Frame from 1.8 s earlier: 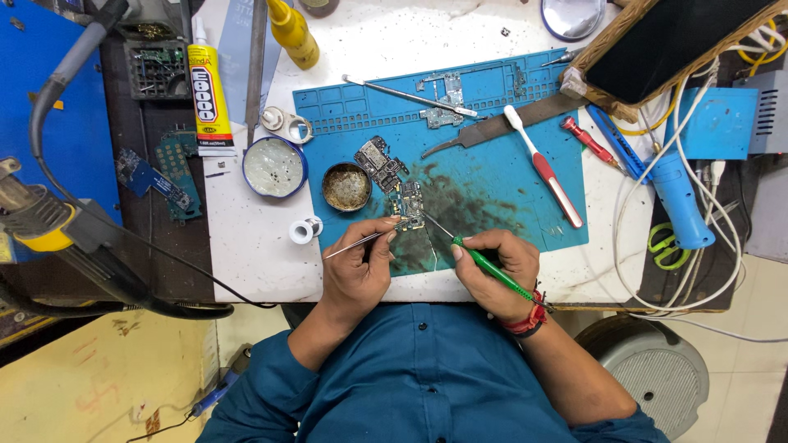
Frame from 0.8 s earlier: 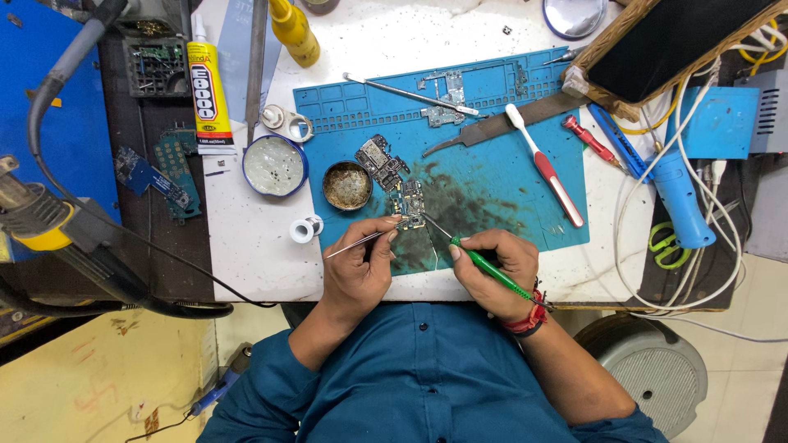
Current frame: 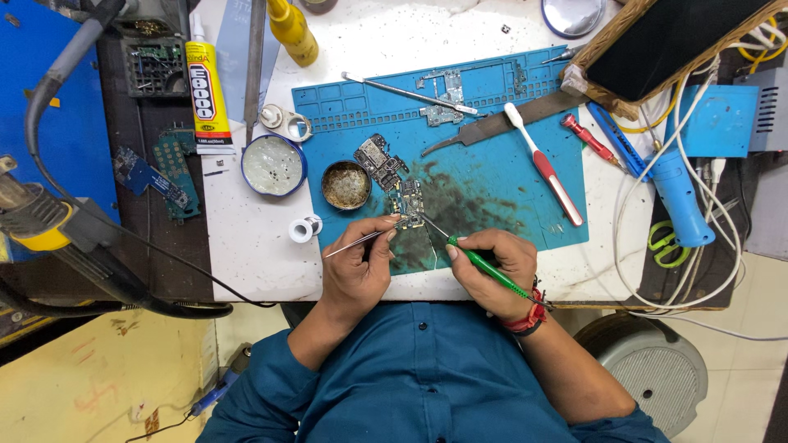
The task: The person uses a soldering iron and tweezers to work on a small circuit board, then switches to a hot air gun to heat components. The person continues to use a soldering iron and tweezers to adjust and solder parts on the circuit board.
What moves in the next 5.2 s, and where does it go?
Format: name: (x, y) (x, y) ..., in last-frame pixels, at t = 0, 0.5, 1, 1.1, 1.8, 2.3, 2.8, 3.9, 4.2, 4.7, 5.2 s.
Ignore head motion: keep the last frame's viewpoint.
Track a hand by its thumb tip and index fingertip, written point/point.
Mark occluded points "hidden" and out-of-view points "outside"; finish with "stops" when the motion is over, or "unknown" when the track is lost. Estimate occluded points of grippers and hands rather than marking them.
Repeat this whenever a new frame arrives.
right hand: (455, 247)/(463, 243) (456, 248)/(464, 244) (455, 247)/(464, 244) (455, 247)/(464, 244) (456, 246)/(466, 242) (468, 237)/(479, 239) (459, 249)/(470, 245) stops

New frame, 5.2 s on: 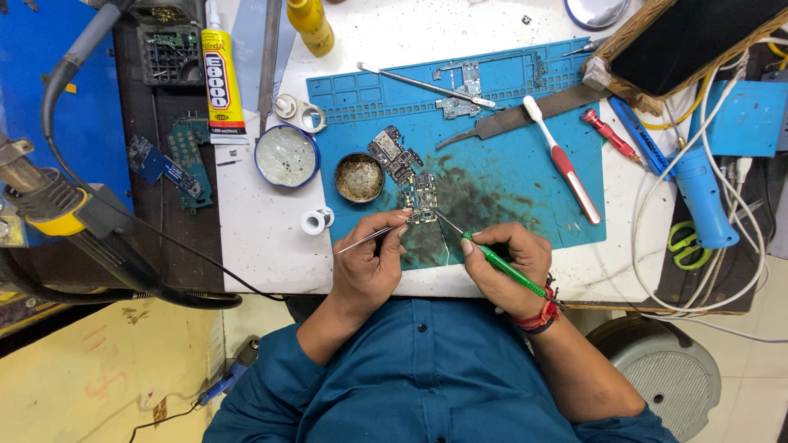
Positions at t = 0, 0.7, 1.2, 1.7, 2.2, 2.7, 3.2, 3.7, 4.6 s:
green soldering iron: (492, 256) (491, 256) (492, 255) (491, 255) (495, 256) (541, 264) (567, 289) outside outside
right hand: (467, 242)/(478, 239) (466, 242)/(476, 237) (466, 240)/(476, 237) (465, 240)/(475, 237) (469, 242)/(479, 237) (515, 235)/(531, 229) (541, 252)/(550, 249) outside outside

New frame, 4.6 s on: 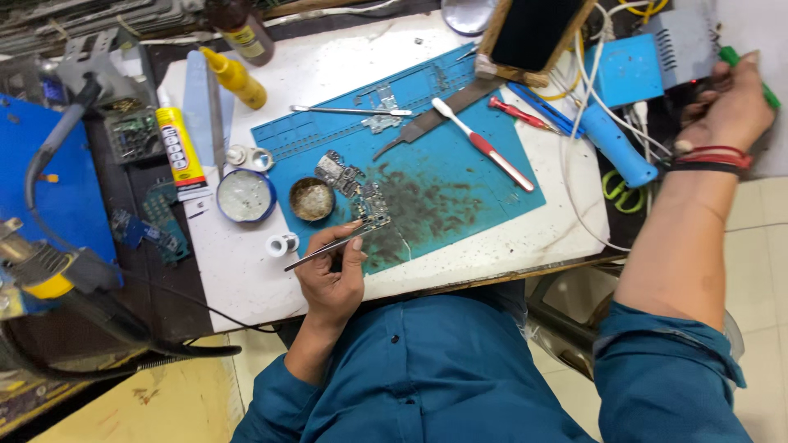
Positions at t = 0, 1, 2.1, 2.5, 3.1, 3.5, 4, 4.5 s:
green soldering iron: (746, 74) (710, 99) stops
metal tweezers: (330, 246) (388, 277) (445, 192) (445, 190) (444, 190) (448, 190) (432, 276) (479, 226)
small circuit board: (371, 206) (371, 206) (369, 203) (366, 202) (359, 199) (361, 229) stops
left hand: (358, 241)/(350, 229) (408, 290)/(380, 250) (377, 232)/(350, 201) (375, 231)/(349, 198) (374, 230)/(349, 198) (372, 232)/(349, 203) (381, 304)/(379, 293) (124, 310)/(118, 320)
right hand: (757, 51)/(731, 65) (389, 264)/(380, 233) (418, 193)/(421, 177) (420, 194)/(422, 177) (419, 192)/(420, 177) (421, 190)/(425, 177) (407, 292)/(413, 288) (458, 227)/(463, 212)

